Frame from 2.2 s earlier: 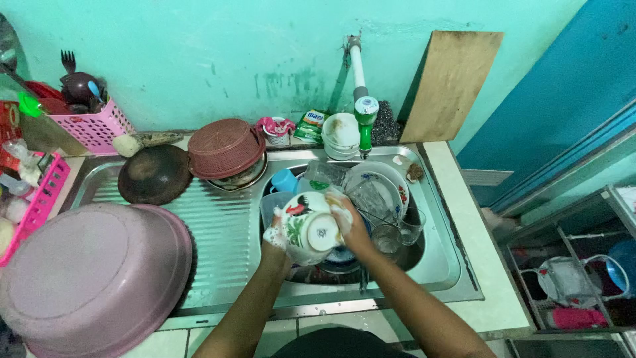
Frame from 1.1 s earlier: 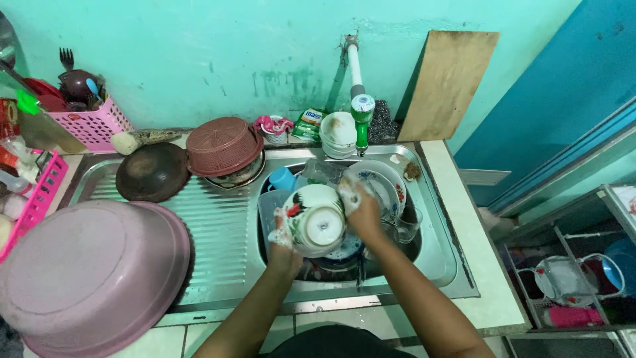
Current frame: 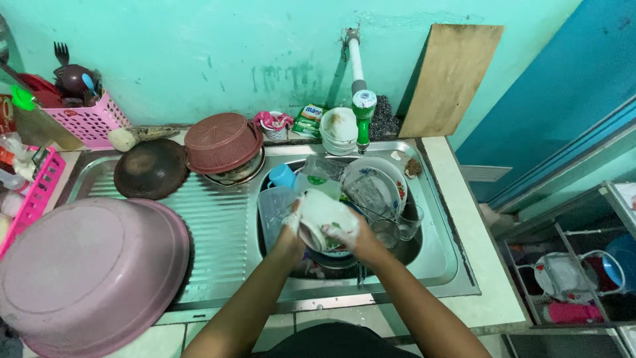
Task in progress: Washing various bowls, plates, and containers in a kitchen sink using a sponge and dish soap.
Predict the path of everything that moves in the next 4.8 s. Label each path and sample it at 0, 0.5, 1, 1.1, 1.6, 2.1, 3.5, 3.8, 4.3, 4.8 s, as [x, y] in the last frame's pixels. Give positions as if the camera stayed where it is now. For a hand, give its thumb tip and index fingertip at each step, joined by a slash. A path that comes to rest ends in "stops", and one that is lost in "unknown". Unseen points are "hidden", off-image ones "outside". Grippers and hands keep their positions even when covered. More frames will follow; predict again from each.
white rooster-patterned bowl: [322, 221] [316, 224] [324, 230] [317, 226] [323, 230] [304, 199] [272, 169] [280, 166] stops
soapy yellow sponge: [336, 233] [319, 240] [305, 236] [310, 251] [309, 249] [336, 227] [282, 167] [295, 163] [362, 213] [368, 214]
translucent blue bowl: [338, 255] [338, 255] [338, 255] [338, 255] [338, 255] [338, 255] [338, 255] [338, 255] [338, 255] [336, 200]
left hand: [296, 201]/[307, 203] [296, 235]/[305, 218] [308, 249]/[312, 240] [300, 250]/[289, 217] [305, 247]/[309, 240] [280, 201]/[289, 199] [300, 230]/[297, 213] [300, 229]/[295, 215] [311, 227]/[303, 216] [311, 223]/[302, 203]
right hand: [325, 231]/[329, 209] [329, 257]/[311, 238] [304, 255]/[306, 226] [326, 260]/[305, 245] [305, 260]/[302, 235] [331, 199]/[326, 200] [297, 168]/[281, 155] [304, 172]/[295, 155] [365, 226]/[368, 214] [366, 231]/[375, 222]

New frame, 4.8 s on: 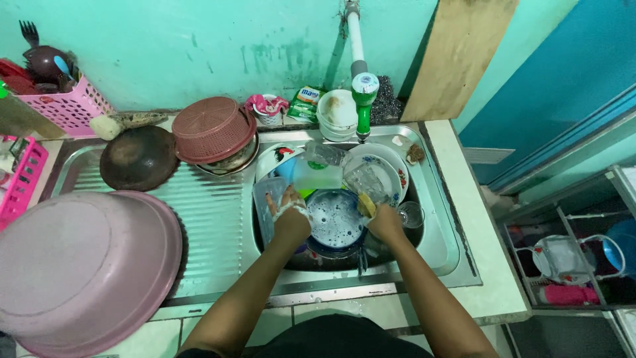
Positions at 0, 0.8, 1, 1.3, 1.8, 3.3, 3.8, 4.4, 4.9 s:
soapy yellow sponge: [367, 205] [367, 208] [336, 208] [284, 245] [306, 233] [397, 246] [479, 173] [488, 150] [347, 196]
translucent blue bowl: [334, 219] [345, 235] [275, 204] [222, 217] [211, 214] [293, 182] [376, 163] [390, 146] [337, 196]
clear pitcher with purple lid: [272, 207] [272, 207] [272, 207] [273, 236] [278, 222] [345, 225] [453, 155] [470, 135] [465, 135]
left hand: [308, 215]/[298, 195] [303, 209]/[313, 190] [256, 200]/[247, 183] [224, 214]/[209, 197] [214, 217]/[198, 202] [272, 198]/[259, 179] [318, 189]/[309, 170] [328, 201]/[312, 172] [315, 223]/[301, 189]
right hand: [365, 222]/[374, 213] [356, 213]/[363, 195] [332, 214]/[334, 206] [288, 264]/[276, 231] [299, 248]/[301, 224] [402, 225]/[393, 221] [461, 178]/[478, 153] [473, 159]/[496, 136] [348, 201]/[355, 181]

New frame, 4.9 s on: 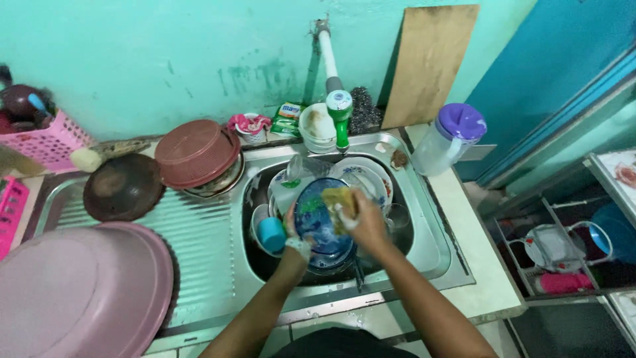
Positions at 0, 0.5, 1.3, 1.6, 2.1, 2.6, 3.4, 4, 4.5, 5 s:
soapy yellow sponge: [339, 206] [305, 243] [298, 233] [315, 228] [298, 245] [305, 236] [304, 251] [337, 206] [321, 201] [305, 245]
translucent blue bowl: [324, 216] [320, 223] [320, 221] [317, 224] [316, 223] [322, 226] [312, 223] [308, 219] [315, 234] [309, 220]
left hand: [310, 235]/[294, 202] [306, 247]/[283, 209] [303, 240]/[282, 213] [297, 244]/[283, 212] [296, 250]/[282, 223] [303, 254]/[293, 232] [287, 241]/[286, 215] [267, 214]/[296, 208] [278, 211]/[298, 216] [269, 214]/[293, 210]
right hand: [340, 211]/[346, 191] [310, 251]/[300, 231] [299, 247]/[295, 225] [325, 237]/[312, 229] [298, 251]/[288, 240] [320, 247]/[301, 230] [311, 265]/[297, 242] [326, 217]/[319, 191] [320, 215]/[312, 194] [296, 259]/[290, 254]

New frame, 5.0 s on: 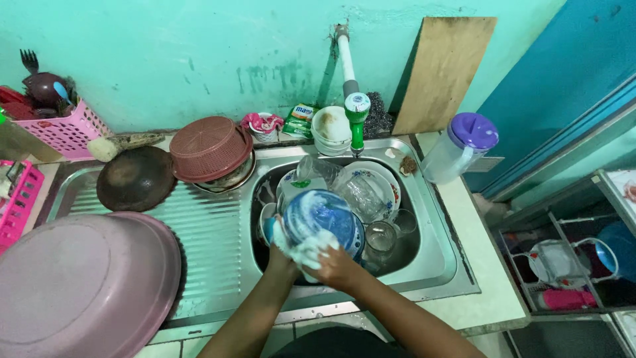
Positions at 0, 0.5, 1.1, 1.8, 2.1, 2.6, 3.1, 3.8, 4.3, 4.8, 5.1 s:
soapy yellow sponge: [315, 250] [337, 207] [342, 219] [320, 236] [335, 202] [328, 242] [328, 205] [329, 237] [347, 241] [334, 209] [303, 232]
translucent blue bowl: [319, 225] [316, 235] [301, 224] [298, 215] [307, 224] [299, 218] [306, 219] [299, 214] [307, 236] [323, 238] [329, 225]
left hand: [280, 217]/[304, 214] [280, 218]/[303, 215] [282, 214]/[302, 211] [256, 212]/[283, 204] [267, 212]/[292, 207] [261, 222]/[277, 207] [263, 209]/[290, 201] [248, 207]/[282, 195] [255, 222]/[286, 217] [295, 224]/[304, 237] [294, 222]/[306, 220]
right hand: [305, 263]/[300, 258] [332, 211]/[339, 195] [331, 231]/[330, 214] [298, 257]/[286, 250] [336, 213]/[338, 188] [307, 269]/[299, 257] [323, 203]/[333, 183] [318, 262]/[315, 244] [355, 231]/[360, 213] [330, 220]/[334, 196] [302, 242]/[296, 225]

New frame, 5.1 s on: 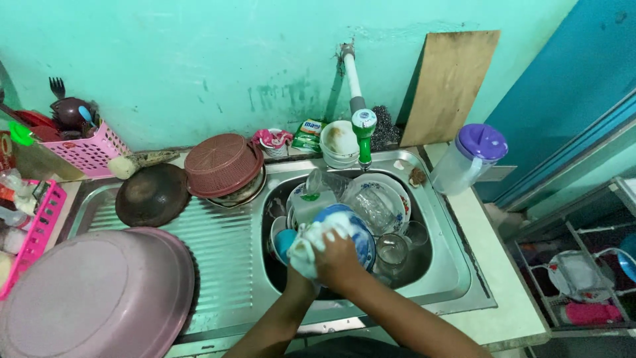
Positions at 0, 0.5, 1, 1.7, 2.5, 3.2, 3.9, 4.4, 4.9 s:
soapy yellow sponge: [313, 245] [363, 221] [301, 245] [311, 241] [333, 236] [336, 258] [330, 225] [321, 239] [342, 238]
translucent blue bowl: [339, 237] [316, 236] [312, 224] [318, 235] [321, 257] [302, 252] [335, 252] [335, 255] [297, 223]
left hand: [304, 234]/[316, 232] [272, 224]/[297, 216] [270, 223]/[293, 220] [294, 233]/[308, 232] [297, 216]/[318, 224] [281, 224]/[317, 220] [317, 268]/[309, 247] [313, 270]/[313, 266] [277, 230]/[273, 214]
right hand: [312, 254]/[305, 237] [358, 224]/[354, 223] [287, 285]/[278, 260] [294, 247]/[296, 222] [321, 239]/[320, 241] [321, 265]/[333, 250] [327, 236]/[340, 234] [331, 244]/[330, 240] [327, 242]/[329, 236]

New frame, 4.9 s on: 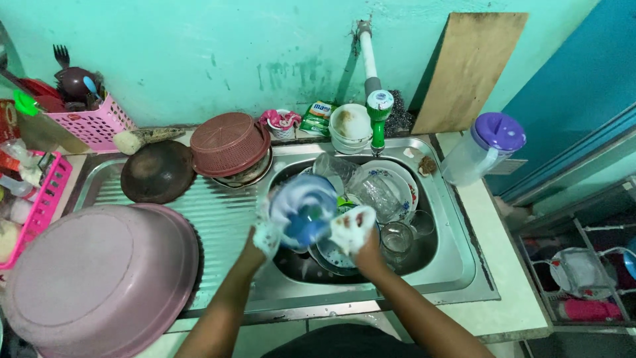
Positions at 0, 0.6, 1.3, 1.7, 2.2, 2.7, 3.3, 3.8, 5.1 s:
soapy yellow sponge: [349, 229] [379, 234] [363, 259] [363, 257] [376, 195] [340, 217] [317, 220] [339, 250] [340, 212]
translucent blue bowl: [303, 211] [293, 174] [297, 178] stops
translucent blue bowl: [339, 251] [339, 251] [339, 251] [345, 233] [351, 236] [341, 250] [337, 230] [323, 212] [325, 229]
left hand: [283, 217]/[280, 201] [276, 187]/[277, 159] [327, 240]/[331, 233] [346, 268]/[340, 262] [318, 212]/[328, 227] [308, 223]/[324, 225] [301, 228]/[320, 227] [299, 230]/[319, 228] [294, 223]/[316, 216]
right hand: [334, 232]/[336, 226] [401, 213]/[370, 218] [367, 268]/[366, 268] [380, 259]/[369, 262] [363, 191]/[384, 182] [326, 222]/[326, 208] [306, 235]/[304, 225] [330, 251]/[325, 246] [332, 214]/[341, 194]

